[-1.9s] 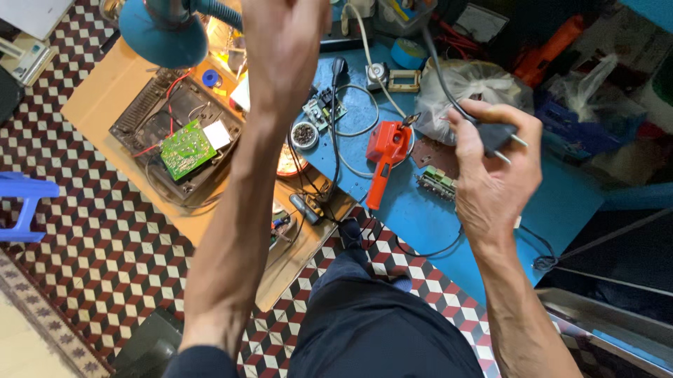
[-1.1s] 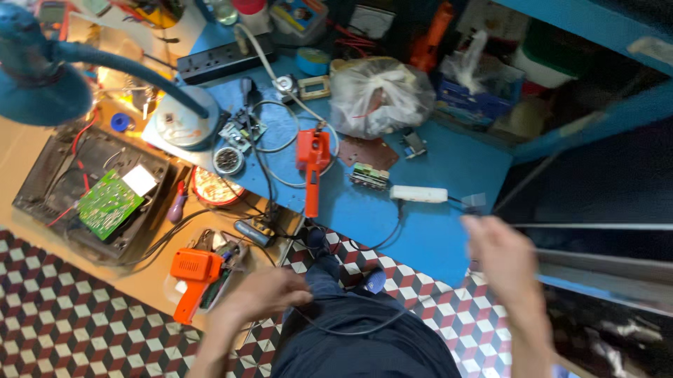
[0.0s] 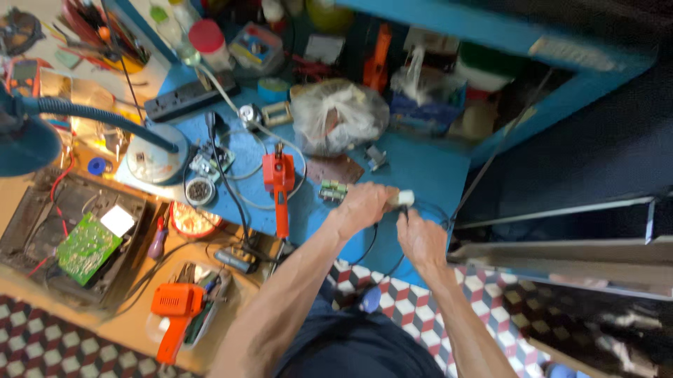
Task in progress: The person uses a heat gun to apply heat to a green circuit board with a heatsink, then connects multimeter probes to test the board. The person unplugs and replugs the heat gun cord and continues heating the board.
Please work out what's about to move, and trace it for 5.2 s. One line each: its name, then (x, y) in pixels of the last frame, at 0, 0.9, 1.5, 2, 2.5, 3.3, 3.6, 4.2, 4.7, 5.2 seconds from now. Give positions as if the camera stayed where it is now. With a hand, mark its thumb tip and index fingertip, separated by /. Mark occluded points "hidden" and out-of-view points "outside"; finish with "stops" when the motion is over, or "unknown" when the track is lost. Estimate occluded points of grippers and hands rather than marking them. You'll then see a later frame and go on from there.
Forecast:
orange soldering gun: (377, 60) (362, 46) (366, 28) (397, 155) (426, 223) outside outside outside outside outside
black power plug with cord: (404, 213) (416, 199) stops
left hand: (388, 206)/(392, 196) (356, 207)/(352, 187) (343, 200)/(346, 189) (355, 132)/(388, 132) (401, 266)/(408, 175) unknown
right hand: (401, 215)/(409, 220) (352, 19)/outside (367, 22)/(381, 5) (426, 219)/(406, 193) (408, 276)/(412, 256) outside outside outside outside outside

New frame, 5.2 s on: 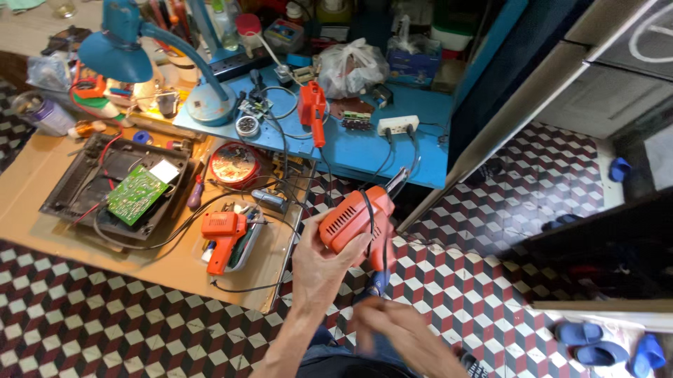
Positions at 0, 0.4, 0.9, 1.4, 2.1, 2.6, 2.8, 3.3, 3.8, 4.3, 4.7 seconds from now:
orange soldering gun: (360, 220) (342, 218) (349, 229) (374, 211) (397, 249) (363, 257) (365, 247) (349, 232) (347, 224) (350, 265) (350, 265)
black power plug with cord: hidden hidden hidden hidden hidden hidden hidden hidden hidden (464, 148) (411, 139)
left hand: (364, 236)/(343, 213) (347, 230)/(324, 209) (354, 227)/(333, 215) (339, 207)/(364, 204) (355, 323)/(352, 349) (369, 301)/(368, 324) (348, 298)/(349, 320) (301, 229)/(321, 258) (300, 149)/(325, 152) (380, 284)/(368, 291) (390, 133)/(391, 127)
right hand: (383, 296)/(372, 292) (456, 255)/(447, 249) (388, 284)/(397, 258) (383, 248)/(372, 256) (419, 228)/(414, 232) (408, 223)/(394, 223) (402, 216)/(390, 216) (387, 217)/(377, 216) (439, 325)/(407, 320) (456, 163)/(456, 171) (404, 151)/(409, 157)

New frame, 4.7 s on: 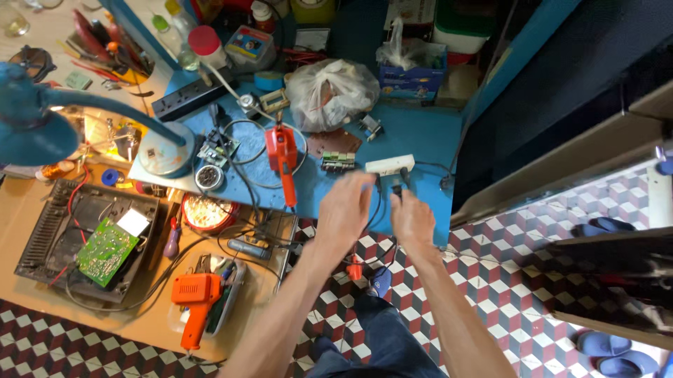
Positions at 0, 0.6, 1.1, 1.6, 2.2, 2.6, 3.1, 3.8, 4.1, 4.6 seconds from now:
orange soldering gun: (354, 270) (354, 270) (354, 270) (354, 270) (354, 270) (313, 312) outside outside outside outside
black power plug with cord: (397, 190) (389, 175) (385, 177) (394, 183) stops
left hand: (367, 194)/(368, 186) (375, 171)/(384, 162) (376, 172)/(386, 165) (374, 173)/(381, 169) (321, 315)/(332, 324) (397, 307)/(420, 327) (363, 360)/(357, 333) outside outside outside
right hand: (392, 195)/(399, 199) (386, 187)/(395, 193) (386, 186)/(393, 187) (368, 276)/(369, 290) (401, 275)/(384, 273) (340, 323)/(340, 315) outside outside outside outside

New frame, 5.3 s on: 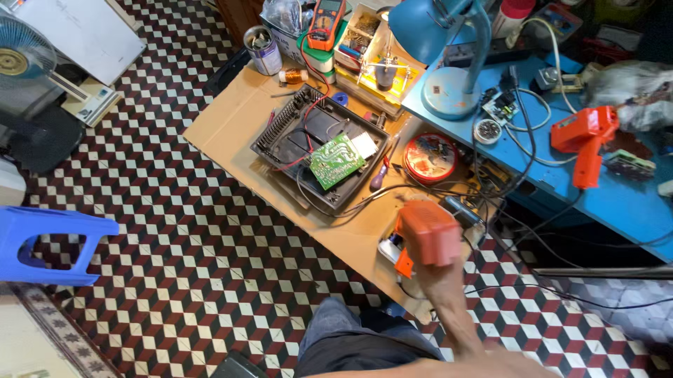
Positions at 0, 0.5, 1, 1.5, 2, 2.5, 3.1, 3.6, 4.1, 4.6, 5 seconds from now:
orange soldering gun: (429, 233) (371, 234) (384, 253) (403, 285) (469, 274) (510, 246) (499, 248) (432, 293) (370, 263) stops
left hand: (443, 308)/(443, 293) (365, 181)/(369, 190) (343, 171)/(341, 185) (301, 128)/(286, 133) (320, 129)/(315, 131) (324, 126)/(319, 130) (326, 126)/(321, 130) (329, 124)/(329, 130) (338, 126)/(339, 136) (347, 127)/(346, 128) (347, 120)/(350, 122)
right hand: (409, 250)/(420, 236) (336, 181)/(344, 174) (338, 173)/(351, 167) (370, 195)/(376, 189) (439, 130)/(447, 135) (490, 124)/(509, 140) (484, 138)/(512, 144) (395, 152)/(402, 157) (334, 146)/(348, 154) (342, 137)/(350, 144) (342, 136)/(351, 142)

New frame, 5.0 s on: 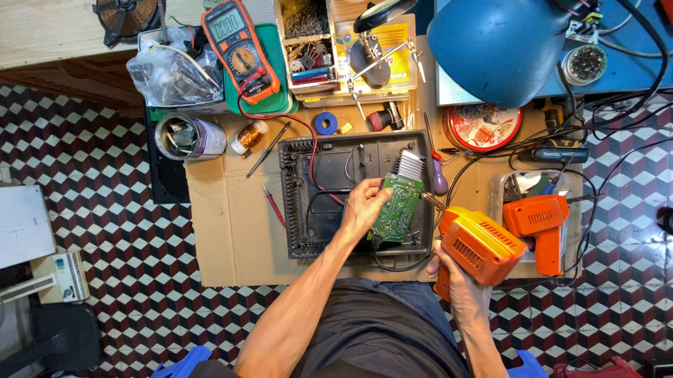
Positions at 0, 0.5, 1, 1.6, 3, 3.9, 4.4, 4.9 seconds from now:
orange soldering gun: (478, 247) (536, 266) (521, 249) (515, 240) (516, 240) (515, 239) (516, 239) (526, 242)
green circuit board with heatsink: (397, 207) (425, 181) (443, 202) hidden (441, 204) stops
left hand: (390, 189)/(386, 180) (420, 194)/(414, 177) (424, 173)/(429, 166) unknown
right hand: (438, 247)/(445, 237) (486, 251)/(487, 245) (465, 243)/(469, 231) (462, 236)/(466, 227) (462, 238)/(464, 230) (462, 235)/(466, 229) (463, 238)/(465, 228) (470, 235)/(473, 223)

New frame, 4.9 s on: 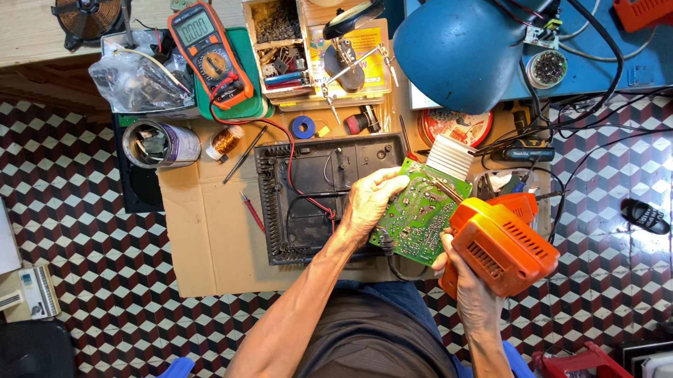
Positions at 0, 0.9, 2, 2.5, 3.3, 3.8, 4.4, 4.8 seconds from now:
orange soldering gun: (501, 248) (492, 239) (507, 240) (498, 240) (479, 240) (484, 252) (468, 249) (468, 248)
green circuit board with heatsink: (419, 210) (417, 213) (418, 205) (411, 200) (409, 202) (404, 199) (410, 200) (409, 200)
left hand: (403, 181)/(409, 171) (401, 181)/(410, 173) (400, 181)/(404, 170) (402, 185)/(397, 168) (401, 184)/(397, 170) (376, 174)/(381, 167) stops
right hand: (447, 243)/(450, 230) (443, 241)/(441, 240) (452, 239)/(456, 229) (442, 242)/(444, 239) (435, 245)/(452, 227) (434, 253)/(438, 242) (423, 251)/(423, 246) (420, 250)/(421, 250)

